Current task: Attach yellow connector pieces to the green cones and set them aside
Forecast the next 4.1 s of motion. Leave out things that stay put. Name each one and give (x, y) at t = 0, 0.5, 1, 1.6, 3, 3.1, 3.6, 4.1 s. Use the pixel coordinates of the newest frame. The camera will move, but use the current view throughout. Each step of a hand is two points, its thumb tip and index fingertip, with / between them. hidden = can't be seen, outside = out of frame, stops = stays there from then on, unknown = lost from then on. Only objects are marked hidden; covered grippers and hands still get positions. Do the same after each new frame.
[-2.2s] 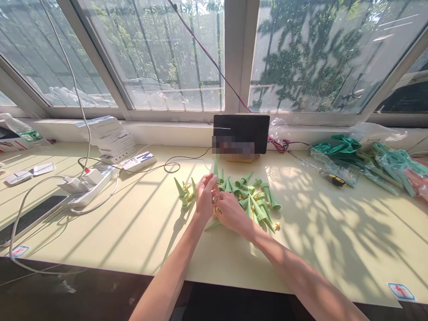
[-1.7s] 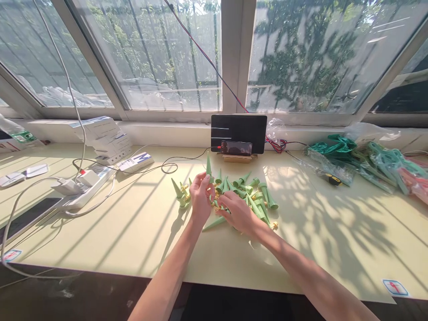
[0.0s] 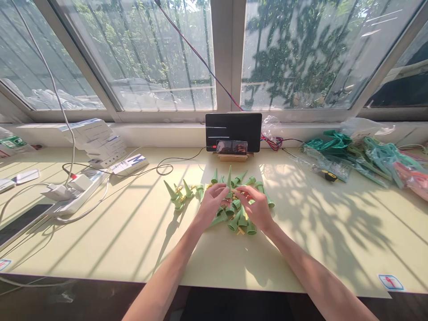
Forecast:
right hand: (238, 193)/(235, 193) (238, 192)/(235, 193) (238, 193)/(235, 194) (239, 193)/(237, 196) (239, 193)/(237, 196) (240, 193)/(238, 196) (241, 191)/(241, 201) (238, 192)/(238, 199)

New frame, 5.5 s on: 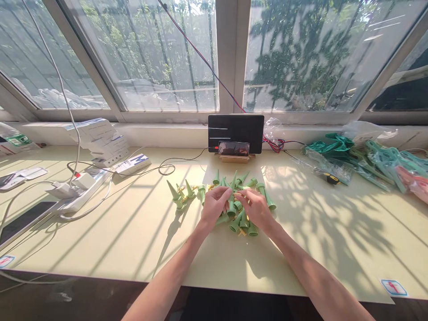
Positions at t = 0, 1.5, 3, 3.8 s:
green cone: (233, 184) (233, 185) (241, 188) (235, 183)
left hand: (233, 189)/(234, 192) (233, 190)/(233, 195) (239, 196)/(240, 192) (235, 191)/(234, 192)
right hand: (239, 195)/(235, 197) (237, 196)/(238, 198) (243, 188)/(245, 191) (240, 193)/(243, 204)

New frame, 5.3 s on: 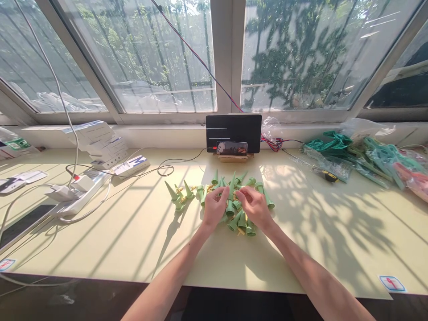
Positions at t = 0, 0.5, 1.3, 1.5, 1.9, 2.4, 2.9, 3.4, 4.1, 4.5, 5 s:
left hand: (230, 188)/(231, 195) (234, 192)/(235, 191) (235, 192)/(236, 199) (236, 193)/(237, 199) (236, 194)/(239, 200) (236, 195)/(239, 198) (236, 195)/(238, 198) (237, 195)/(239, 198) (235, 193)/(237, 198) (232, 190)/(231, 192) (230, 194)/(228, 195)
right hand: (237, 192)/(239, 199) (239, 192)/(244, 203) (234, 198)/(239, 203) (234, 198)/(239, 204) (233, 199)/(240, 205) (234, 199)/(242, 206) (234, 199)/(241, 207) (234, 200)/(241, 207) (235, 198)/(240, 205) (238, 194)/(239, 202) (242, 190)/(245, 201)

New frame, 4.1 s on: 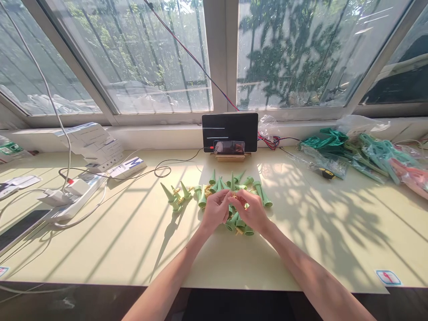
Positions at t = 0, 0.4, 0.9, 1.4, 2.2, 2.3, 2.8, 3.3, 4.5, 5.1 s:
green cone: (232, 184) (228, 184) (221, 185) (219, 183) (218, 185) (218, 185) (218, 185) (217, 185) (221, 183) (220, 183)
small yellow connector piece: (233, 195) hidden hidden hidden hidden hidden hidden hidden (230, 191) (237, 187)
left hand: (232, 193)/(234, 198) (229, 190)/(228, 192) (228, 194)/(226, 195) (222, 187)/(222, 191) (224, 189)/(222, 202) (224, 189)/(222, 203) (223, 190)/(221, 203) (222, 189)/(221, 202) (228, 191)/(228, 197) (228, 191)/(225, 194)
right hand: (232, 198)/(238, 205) (235, 193)/(237, 201) (239, 189)/(242, 200) (239, 190)/(242, 201) (237, 211)/(243, 218) (237, 213)/(243, 217) (237, 216)/(236, 215) (238, 211)/(236, 215) (235, 193)/(231, 191) (239, 188)/(237, 189)

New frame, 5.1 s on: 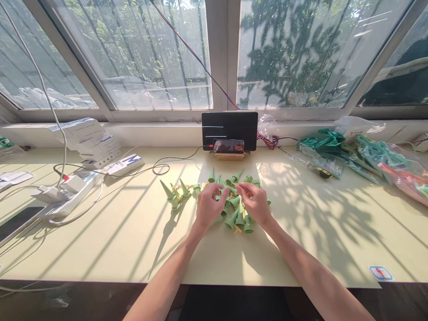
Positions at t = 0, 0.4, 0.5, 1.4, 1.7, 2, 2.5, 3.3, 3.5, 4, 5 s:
green cone: (219, 181) (220, 182) (220, 182) (218, 182) (222, 176) (223, 176) (226, 177) (226, 181) stops
left hand: (228, 189)/(224, 193) (232, 198)/(226, 191) (231, 198)/(226, 191) (224, 185)/(221, 185) (225, 185)/(222, 181) (225, 185)/(221, 181) (227, 187)/(224, 183) (231, 189)/(227, 187) stops
right hand: (238, 187)/(236, 187) (240, 185)/(240, 185) (240, 185)/(240, 184) (240, 185)/(240, 185) (239, 187)/(238, 185) (239, 187)/(237, 186) (237, 189)/(235, 187) (235, 191)/(233, 190) (234, 190)/(234, 191) (236, 189)/(237, 200) (235, 190)/(237, 204)

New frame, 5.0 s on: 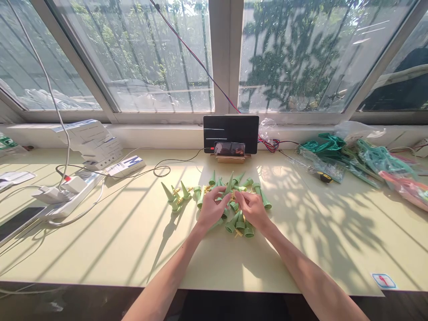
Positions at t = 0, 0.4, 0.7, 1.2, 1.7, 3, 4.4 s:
right hand: (236, 193)/(238, 207) (234, 195)/(234, 193) (235, 194)/(236, 205) (234, 195)/(233, 196) (236, 193)/(239, 205) stops

